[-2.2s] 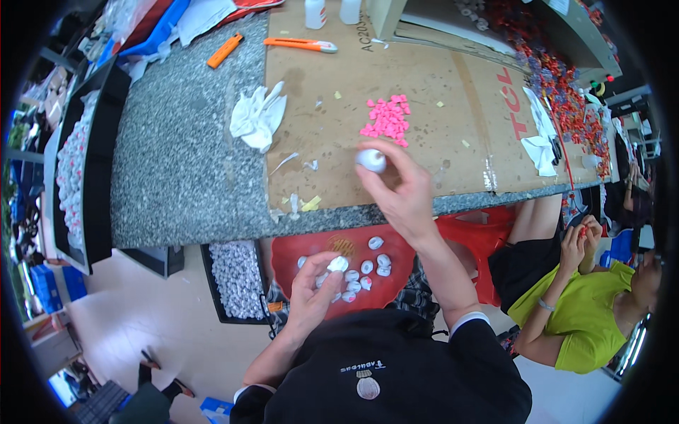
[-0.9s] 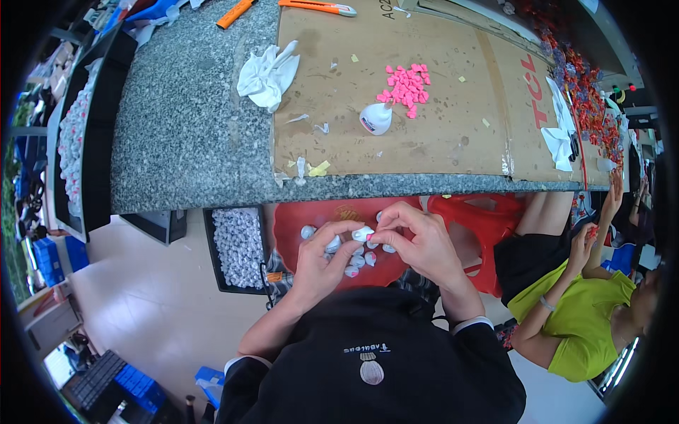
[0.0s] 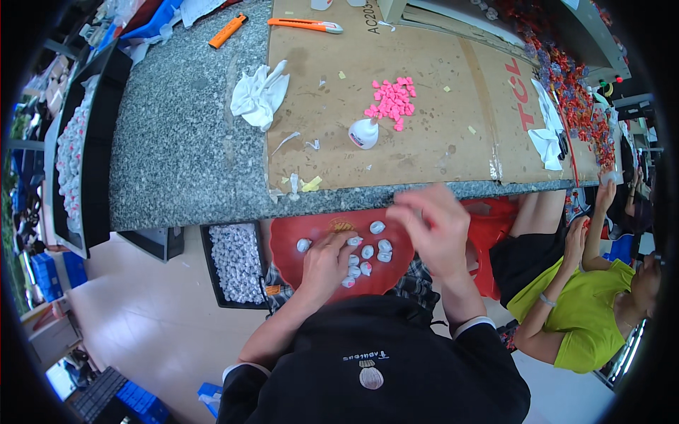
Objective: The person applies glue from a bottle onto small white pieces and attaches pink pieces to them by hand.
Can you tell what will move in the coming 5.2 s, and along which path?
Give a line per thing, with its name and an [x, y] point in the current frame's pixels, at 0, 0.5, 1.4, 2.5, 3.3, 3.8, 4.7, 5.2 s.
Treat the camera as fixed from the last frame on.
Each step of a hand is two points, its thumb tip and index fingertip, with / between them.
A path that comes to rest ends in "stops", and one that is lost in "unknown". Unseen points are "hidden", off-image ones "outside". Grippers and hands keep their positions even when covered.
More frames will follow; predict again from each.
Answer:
white glue bottle: [364, 132] [417, 181] [403, 259] [396, 254] [370, 140] stops
small white piece: hidden [332, 243] [333, 245] [334, 244] [328, 236] [319, 235] [301, 243] [312, 254]
left hand: [352, 246]/[354, 235] [327, 240]/[337, 227] [344, 256]/[336, 229] [346, 255]/[335, 234] [331, 247]/[332, 227] [320, 242]/[322, 222] [302, 253]/[303, 236] [312, 265]/[309, 247]
right hand: [394, 211]/[399, 198] [400, 192]/[408, 165] [386, 271]/[393, 241] [385, 266]/[389, 238] [416, 133]/[418, 120] [407, 112]/[405, 101] [391, 198]/[394, 188] [337, 240]/[329, 237]

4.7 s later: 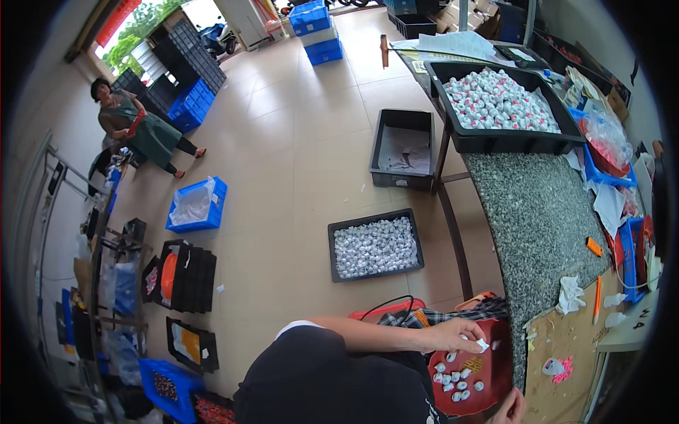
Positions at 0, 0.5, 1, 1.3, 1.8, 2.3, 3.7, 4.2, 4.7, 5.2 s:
white glue bottle: [553, 367] [553, 367] [553, 367] [553, 367] [553, 367] [553, 367] [489, 405] [504, 407] [550, 356] [550, 356]
small white piece: [482, 344] [482, 356] [473, 371] [473, 370] [468, 387] [468, 371] hidden hidden hidden hidden
small white piece: hidden hidden [464, 358] [463, 356] [462, 370] hidden [484, 369] [482, 366] [479, 364] [490, 370]
left hand: [479, 348]/[483, 343] [478, 359]/[484, 352] [471, 375]/[477, 368] [468, 375]/[476, 369] [461, 389]/[474, 386] [462, 372]/[472, 369] [477, 375]/[491, 367] [476, 371]/[491, 361] [474, 369]/[483, 361] [483, 374]/[497, 362]
right hand: [513, 390]/[515, 389] [495, 370]/[500, 365] [477, 381]/[487, 378] [471, 382]/[482, 378] [466, 394]/[473, 392] [533, 373]/[551, 372] [473, 402]/[490, 398] [489, 403]/[507, 400] [540, 368]/[550, 367] [534, 388]/[538, 389]

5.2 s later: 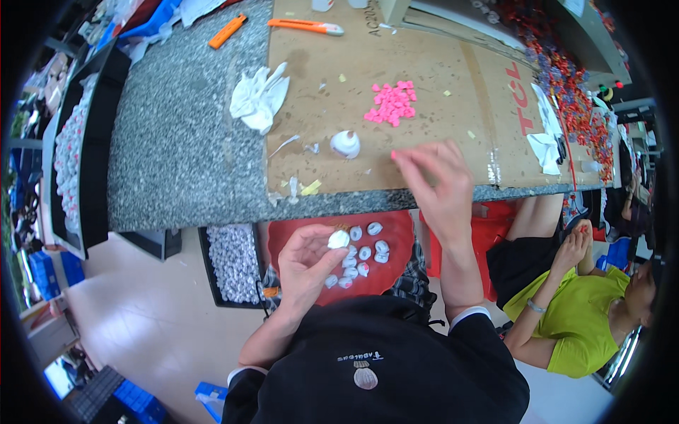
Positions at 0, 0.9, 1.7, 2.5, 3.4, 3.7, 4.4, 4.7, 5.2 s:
white glue bottle: [345, 144] [345, 144] [345, 144] [478, 140] [478, 148] [471, 172] [427, 238] stops
small white piece: [338, 240] [355, 245] [347, 245] hidden hidden hidden hidden hidden hidden
small white piece: hidden hidden hidden hidden [458, 14] [392, 167] [352, 221] stops
small white piece: hidden hidden hidden hidden [446, 25] [381, 189] hidden hidden hidden
small white piece: hidden hidden hidden hidden [426, 27] [366, 216] [321, 241] stops
tiny pink piece: [394, 155] hidden [355, 245] hidden hidden hidden hidden hidden hidden
left hand: [342, 251]/[331, 226] [353, 256]/[350, 236] [352, 254]/[353, 235] [480, 51]/[479, 32] [458, 0]/[460, 15] [372, 140]/[406, 158] [348, 234]/[351, 210] stops
right hand: [401, 165]/[406, 158] [369, 244]/[369, 232] [375, 250]/[375, 236] [463, 145]/[475, 133] [463, 152]/[473, 137] [460, 175]/[464, 151] [406, 244]/[420, 215] [404, 252]/[416, 222] [406, 248]/[415, 222]

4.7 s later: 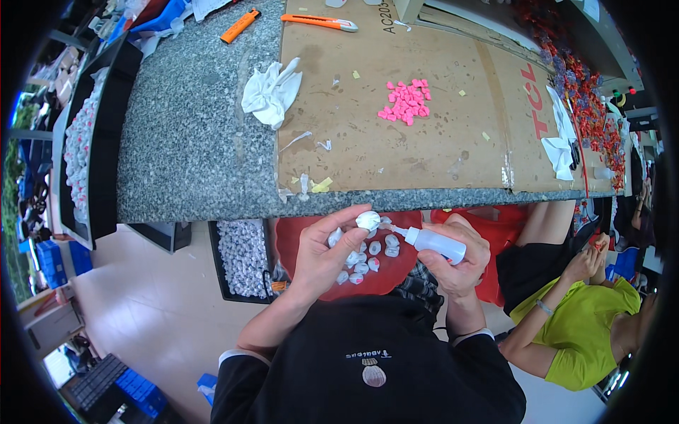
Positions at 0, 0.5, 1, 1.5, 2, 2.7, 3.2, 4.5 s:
white glue bottle: [434, 244] [433, 242] [448, 223] [378, 146] [378, 146] [378, 146] [378, 146] [424, 170]
small white piece: [368, 220] [365, 219] [363, 218] [355, 220] [362, 220] [365, 218] [374, 221] hidden
small white piece: [335, 237] [333, 237] [332, 236] [327, 237] [333, 237] [336, 236] [340, 241] [333, 258]
left hand: [363, 233]/[366, 208] [362, 232]/[363, 206] [360, 230]/[360, 205] [353, 232]/[351, 208] [361, 230]/[358, 206] [363, 231]/[363, 207] [372, 235]/[369, 211] [348, 227]/[361, 223]
right hand: [414, 253]/[427, 224] [415, 250]/[426, 224] [424, 236]/[438, 206] [389, 160]/[397, 135] [436, 124]/[437, 117] [430, 164]/[430, 153] [391, 226]/[391, 217] [406, 182]/[418, 155]

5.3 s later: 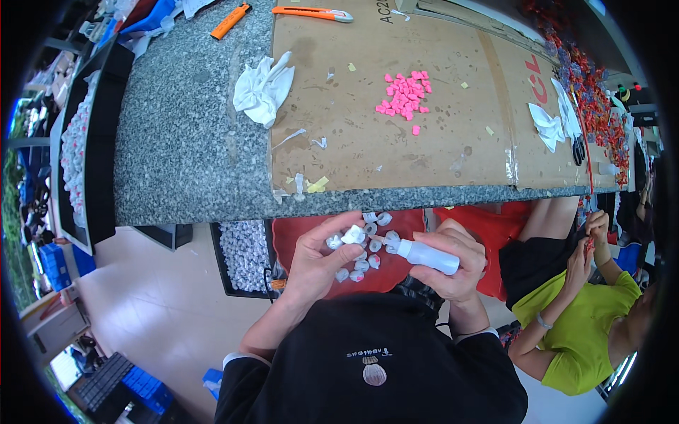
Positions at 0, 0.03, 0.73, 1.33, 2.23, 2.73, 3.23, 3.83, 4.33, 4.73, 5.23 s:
white glue bottle: [426, 255] [426, 255] [417, 251] [430, 214] [380, 143] [380, 143] [380, 143] [380, 143] [380, 143] [435, 204] [428, 240]
small white piece: [353, 234] [354, 234] [353, 232] [352, 230] [356, 226] [358, 227] [378, 237] [379, 241] hidden hidden hidden
small white piece: [334, 241] [334, 241] [329, 239] [326, 238] [331, 241] [331, 243] [345, 246] [346, 249] [345, 258] [344, 265] [335, 256]
tiny pink piece: [416, 130] [416, 130] [416, 130] [416, 130] [404, 131] [396, 186] [385, 240] hidden hidden hidden hidden
right hand: [407, 266]/[419, 235] [407, 266]/[417, 235] [402, 261]/[409, 234] [415, 227]/[425, 196] [419, 135]/[422, 129] [410, 151]/[410, 142] [394, 235]/[399, 228] [395, 243]/[395, 236] [388, 162]/[401, 130] [420, 214]/[427, 183] [411, 251]/[422, 221]

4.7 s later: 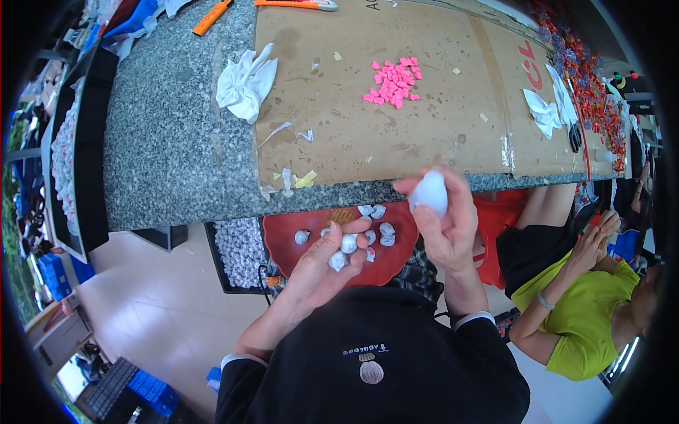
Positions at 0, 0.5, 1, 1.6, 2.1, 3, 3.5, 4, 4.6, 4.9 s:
white glue bottle: [429, 196] [423, 233] [409, 249] [410, 247] [420, 205] [359, 135] [359, 135] [359, 135] [359, 135] [414, 171]
small white piece: [349, 244] [350, 232] [344, 232] [343, 230] [343, 230] [344, 224] [360, 232] [365, 236] [338, 210] hidden
small white piece: [337, 261] [328, 252] [318, 243] [317, 243] [314, 246] [314, 241] [327, 248] [334, 253] [331, 244] [330, 240]
tiny pink piece: hidden hidden hidden hidden hidden [401, 150] [367, 236] hidden hidden hidden
left hand: [334, 228]/[363, 222] [352, 248]/[356, 214] [354, 248]/[343, 224] [352, 246]/[341, 222] [348, 246]/[340, 220] [345, 236]/[342, 210] [360, 245]/[365, 218] [364, 245]/[370, 224] [336, 218]/[333, 208] [343, 249]/[346, 228]
right hand: [413, 207]/[420, 175] [406, 245]/[416, 214] [394, 260]/[399, 231] [396, 256]/[401, 230] [403, 219]/[412, 187] [416, 154]/[416, 147] [378, 236]/[380, 215] [380, 234]/[380, 227] [369, 163]/[380, 129] [402, 186]/[411, 153]

